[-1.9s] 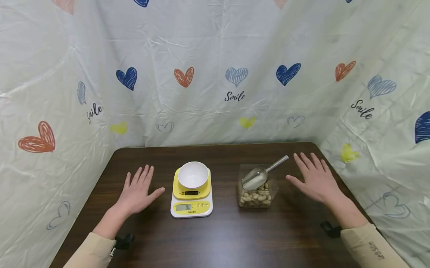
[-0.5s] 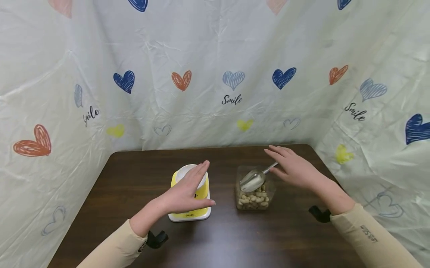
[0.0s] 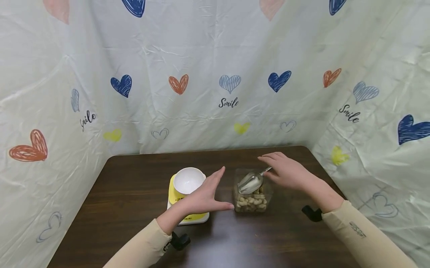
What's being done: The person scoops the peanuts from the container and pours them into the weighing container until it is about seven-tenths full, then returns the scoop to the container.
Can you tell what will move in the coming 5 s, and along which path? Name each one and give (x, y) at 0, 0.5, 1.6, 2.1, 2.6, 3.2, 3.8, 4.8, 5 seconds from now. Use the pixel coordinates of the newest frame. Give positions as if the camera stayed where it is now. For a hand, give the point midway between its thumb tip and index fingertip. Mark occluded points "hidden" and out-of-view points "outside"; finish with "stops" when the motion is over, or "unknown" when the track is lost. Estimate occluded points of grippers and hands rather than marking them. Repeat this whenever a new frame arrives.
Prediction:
left hand: (234, 186) (244, 182) (248, 180) stops
right hand: (267, 167) (270, 173) (273, 167) (269, 174) (266, 176) (266, 179) (266, 177) stops

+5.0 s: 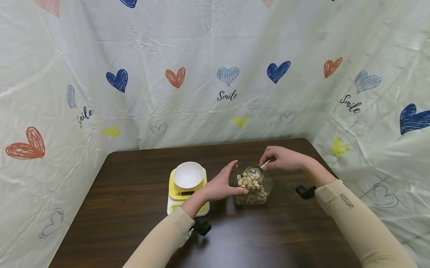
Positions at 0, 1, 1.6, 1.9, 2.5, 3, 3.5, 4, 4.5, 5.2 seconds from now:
metal scoop: (255, 172) (258, 168) (258, 167) (258, 166) (253, 162) (238, 160) (222, 159) (211, 160) (207, 162) (211, 160)
left hand: (248, 175) (248, 175) (248, 175) (246, 174) (221, 168) (189, 171) (187, 175) stops
right hand: (267, 168) (272, 162) (274, 161) (274, 160) (270, 158) (255, 156) (240, 155) (228, 156) (223, 156) (227, 155)

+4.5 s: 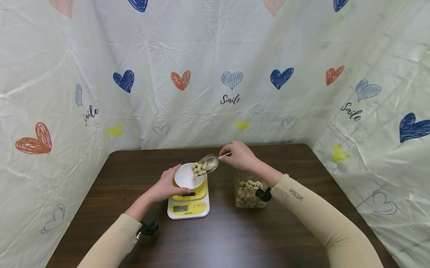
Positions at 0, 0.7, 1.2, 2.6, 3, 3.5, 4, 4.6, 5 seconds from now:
metal scoop: (210, 163) (214, 162) (229, 157) (261, 169) (259, 172) (259, 175) (256, 178) stops
left hand: (191, 178) (190, 177) (192, 168) (244, 178) (248, 179) stops
right hand: (225, 158) (230, 157) (247, 153) (278, 165) (275, 168) (273, 169) (267, 173) (266, 176) (268, 172)

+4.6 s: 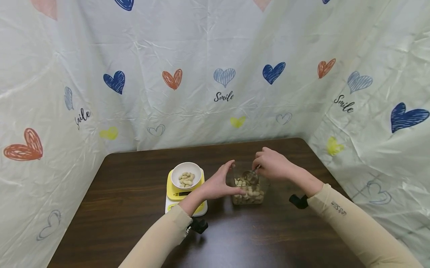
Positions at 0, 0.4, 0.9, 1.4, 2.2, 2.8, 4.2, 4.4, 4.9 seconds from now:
metal scoop: (251, 176) (251, 176) (252, 174) (253, 173) (253, 172) (253, 168) (251, 161) (249, 161) (237, 160)
left hand: (245, 175) (245, 175) (245, 175) (245, 175) (245, 175) (244, 175) (235, 175) (222, 174) (188, 171)
right hand: (262, 172) (263, 168) (265, 167) (267, 167) (267, 165) (267, 162) (268, 157) (266, 156) (255, 156)

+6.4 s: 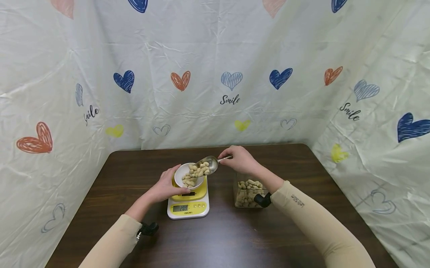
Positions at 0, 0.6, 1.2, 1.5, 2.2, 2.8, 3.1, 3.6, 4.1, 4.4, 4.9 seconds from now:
metal scoop: (208, 165) (210, 162) (217, 159) (229, 158) (260, 160) (260, 171) (259, 173) (257, 177) stops
left hand: (190, 177) (190, 178) (190, 177) (189, 171) (223, 172) (245, 178) (247, 178) stops
right hand: (224, 161) (225, 157) (234, 155) (247, 154) (279, 157) (276, 167) (274, 169) (269, 170) (265, 176) stops

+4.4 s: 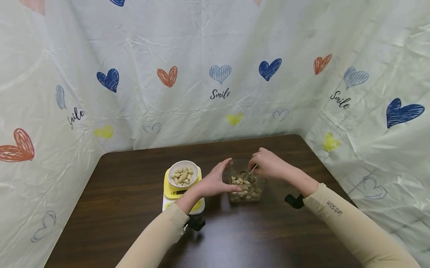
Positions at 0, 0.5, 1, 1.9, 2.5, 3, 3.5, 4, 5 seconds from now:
metal scoop: (247, 176) (248, 175) (249, 171) (249, 169) (249, 169) (251, 167) (252, 166) (252, 165) (255, 162)
right hand: (257, 172) (260, 171) (262, 165) (262, 164) (262, 164) (265, 162) (266, 161) (266, 160) (270, 156)

